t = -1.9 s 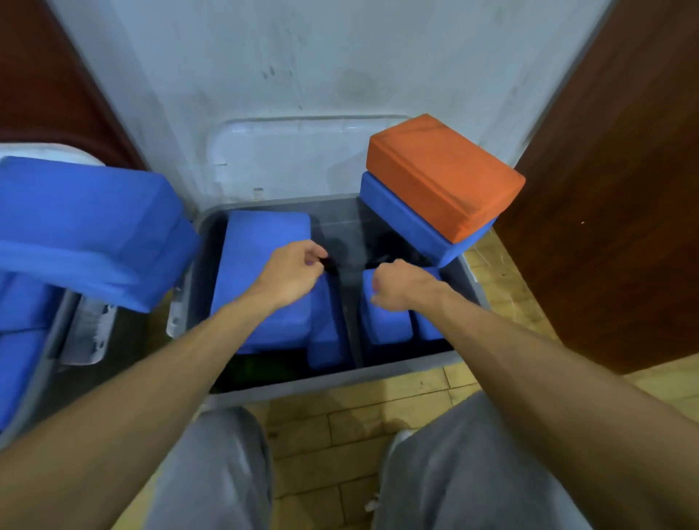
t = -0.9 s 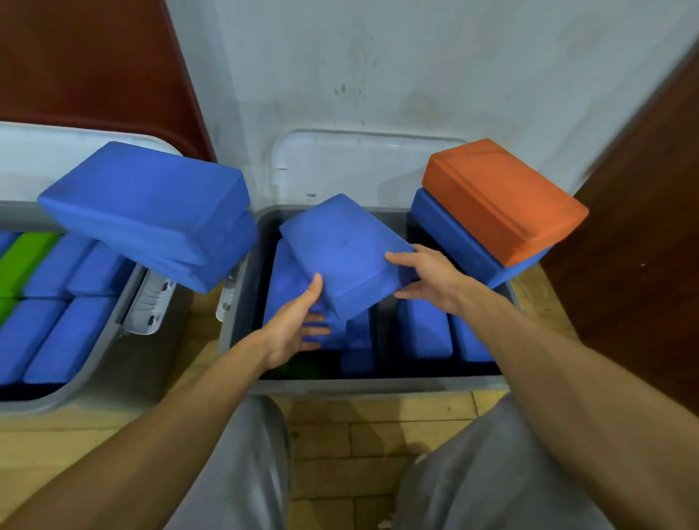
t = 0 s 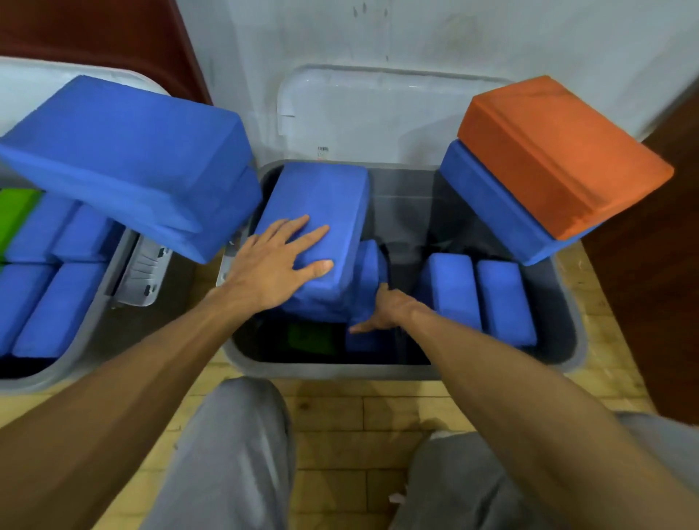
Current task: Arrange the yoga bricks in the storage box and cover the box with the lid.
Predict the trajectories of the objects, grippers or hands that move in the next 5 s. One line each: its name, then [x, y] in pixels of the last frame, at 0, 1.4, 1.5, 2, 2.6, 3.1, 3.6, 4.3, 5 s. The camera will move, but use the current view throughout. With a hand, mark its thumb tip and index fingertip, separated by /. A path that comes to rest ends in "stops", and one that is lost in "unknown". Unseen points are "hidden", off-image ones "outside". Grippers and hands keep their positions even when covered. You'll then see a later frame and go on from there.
blue yoga brick: [315, 227] [323, 231] [324, 235] [319, 235] [352, 214] [434, 177] [433, 201] [425, 198] [410, 211]
blue yoga brick: [368, 293] [411, 317] [416, 313] [400, 305] [417, 318] stops
left hand: [328, 260]/[324, 223] [338, 269]/[337, 232] [344, 270]/[341, 235] [304, 252]/[304, 218] [339, 209]/[300, 202] [393, 206]/[393, 195] [402, 198]/[401, 195] [416, 172]/[399, 196] [396, 218]/[393, 236]
right hand: [350, 333]/[385, 284] [382, 295]/[412, 266] [388, 294]/[415, 265] [393, 277]/[403, 265] [373, 197]/[392, 190] [414, 172]/[485, 103] [405, 176]/[460, 139] [443, 161]/[444, 157] [410, 210]/[420, 192]

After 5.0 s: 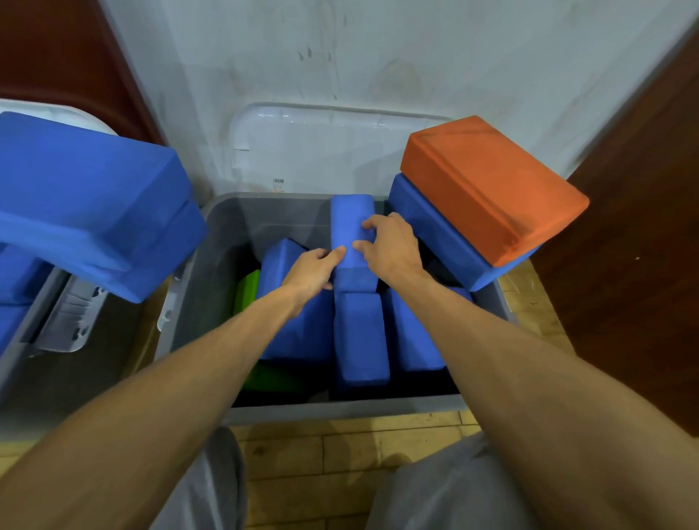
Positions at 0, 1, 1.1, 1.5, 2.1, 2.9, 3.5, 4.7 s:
blue yoga brick: [353, 240] [359, 260] stops
blue yoga brick: [297, 311] [297, 299] [297, 299] [292, 301] [290, 320] [286, 331] [313, 334] [318, 331]
green yoga brick: [257, 333] [257, 333] [257, 333] [257, 333] [257, 333] [257, 333] [257, 333] [271, 320]
left hand: [344, 246]/[344, 264] [266, 330]/[264, 337] [270, 321]/[267, 329] [252, 333]/[257, 330] [258, 304]/[269, 295] [269, 296]/[277, 289] [294, 290]/[293, 281] [280, 315]/[237, 298]
right hand: [358, 238]/[368, 220] [317, 316]/[314, 311] [311, 320]/[302, 318] [308, 340]/[297, 340] [296, 295]/[295, 293] [293, 299]/[310, 294] [325, 296]/[330, 290] [321, 302]/[319, 283]

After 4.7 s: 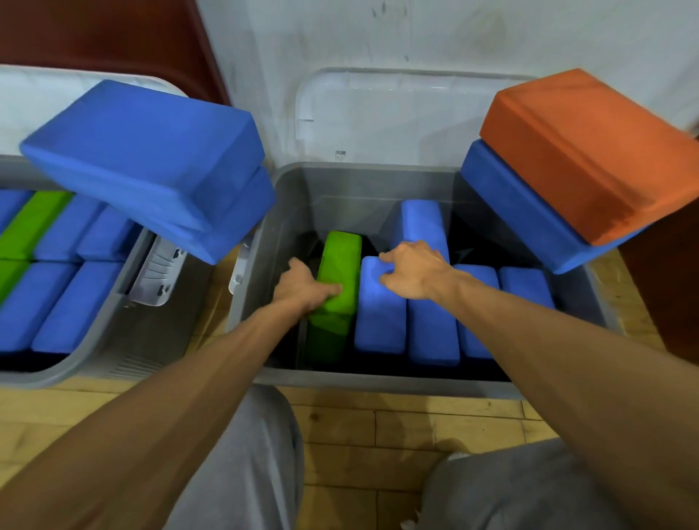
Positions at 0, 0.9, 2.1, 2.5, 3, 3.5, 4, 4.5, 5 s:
green yoga brick: [334, 290] [326, 289] [334, 311] [330, 317] stops
orange yoga brick: [590, 154] [590, 154] [590, 154] [590, 154] [599, 147] [576, 134] [423, 77] [335, 145] [335, 187]
blue yoga brick: [526, 215] [526, 215] [526, 215] [526, 215] [526, 215] [556, 217] [496, 97] [397, 157] [388, 191]
left hand: [340, 287]/[299, 268] [346, 262]/[338, 236] [349, 281]/[317, 262] [400, 228]/[397, 216] [604, 175]/[611, 141] [629, 157]/[614, 121] [433, 74]/[399, 95] [327, 129]/[314, 150] [335, 159]/[319, 183]
right hand: [384, 276]/[382, 257] [376, 293]/[380, 249] [374, 302]/[379, 260] [443, 191]/[438, 175] outside [670, 176]/[609, 209] [529, 60]/[531, 54] [422, 120]/[429, 115] [401, 160]/[409, 160]

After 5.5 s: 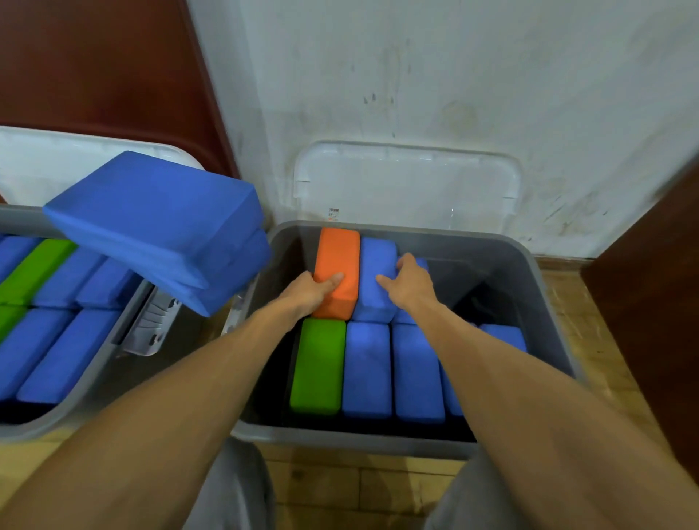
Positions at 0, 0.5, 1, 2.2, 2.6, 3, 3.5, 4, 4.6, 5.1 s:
blue yoga brick: [156, 213] [156, 213] [161, 216] [224, 155] [452, 198] [495, 236] [505, 241] [474, 250] [486, 256] [469, 264]
blue yoga brick: [191, 279] [191, 279] [240, 275] [325, 141] [508, 197] [534, 240] [550, 252] [524, 252] [542, 265] [514, 274]
left hand: [344, 273]/[330, 284] [328, 271]/[329, 248] [214, 236]/[190, 202] [196, 123]/[196, 138] [478, 141]/[438, 174] [514, 198]/[489, 221] [516, 235]/[489, 217] [467, 262]/[464, 242] [490, 245]/[478, 245] [486, 259]/[452, 252]
right hand: [379, 276]/[397, 269] [376, 274]/[377, 266] [263, 251]/[276, 265] [302, 105]/[318, 72] [557, 146]/[551, 135] [578, 208]/[577, 194] [594, 244]/[597, 229] [556, 254]/[571, 225] [575, 255]/[555, 253] [531, 256]/[530, 250]

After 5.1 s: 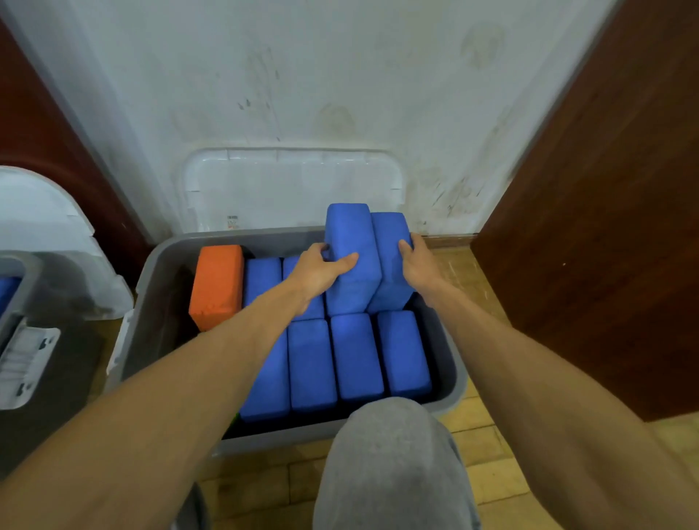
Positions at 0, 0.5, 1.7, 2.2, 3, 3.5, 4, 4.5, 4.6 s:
blue yoga brick: [352, 257] [339, 276] [331, 274] [331, 274] [344, 274] [345, 279] [345, 279] [343, 290] [343, 290]
blue yoga brick: [391, 260] [377, 273] [368, 269] [368, 269] [380, 270] [378, 271] [378, 273] [378, 286] [378, 286]
left hand: [359, 251]/[337, 247] [341, 284]/[312, 269] [245, 347]/[230, 286] [312, 312]/[309, 280] [346, 293]/[347, 264] [349, 299]/[351, 271] [355, 310]/[352, 276] [354, 339]/[342, 295] [359, 349]/[344, 296]
right hand: [401, 242]/[403, 236] [382, 268]/[397, 258] [262, 348]/[263, 289] [347, 269]/[363, 245] [380, 281]/[384, 259] [380, 287]/[383, 263] [380, 293]/[383, 267] [372, 312]/[377, 280] [377, 333]/[381, 289]

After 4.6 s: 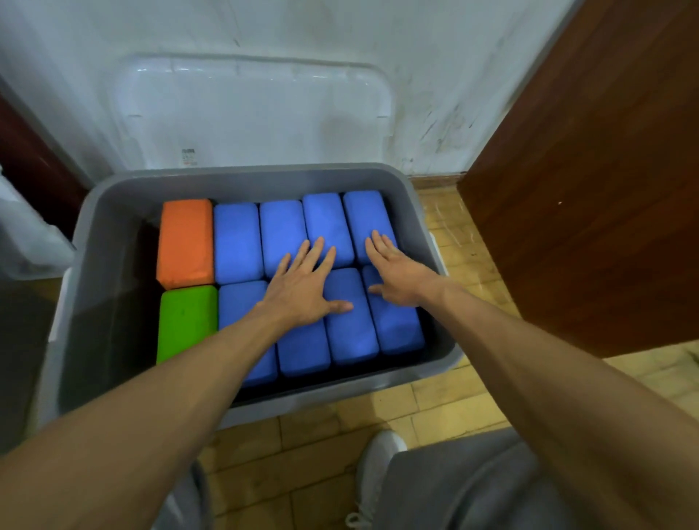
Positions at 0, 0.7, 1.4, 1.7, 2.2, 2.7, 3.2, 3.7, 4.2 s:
left hand: [352, 302]/[332, 244] [351, 311]/[338, 255] [267, 293]/[252, 244] [229, 344]/[197, 263] [223, 338]/[199, 255] [278, 319]/[269, 252] [306, 321]/[290, 260] [275, 309]/[259, 252] [240, 313]/[209, 255]
right hand: [369, 282]/[372, 235] [374, 276]/[372, 235] [366, 292]/[374, 252] [240, 335]/[248, 262] [238, 331]/[242, 254] [357, 269]/[380, 244] [362, 265]/[375, 236] [383, 275]/[388, 241] [359, 270]/[377, 241]

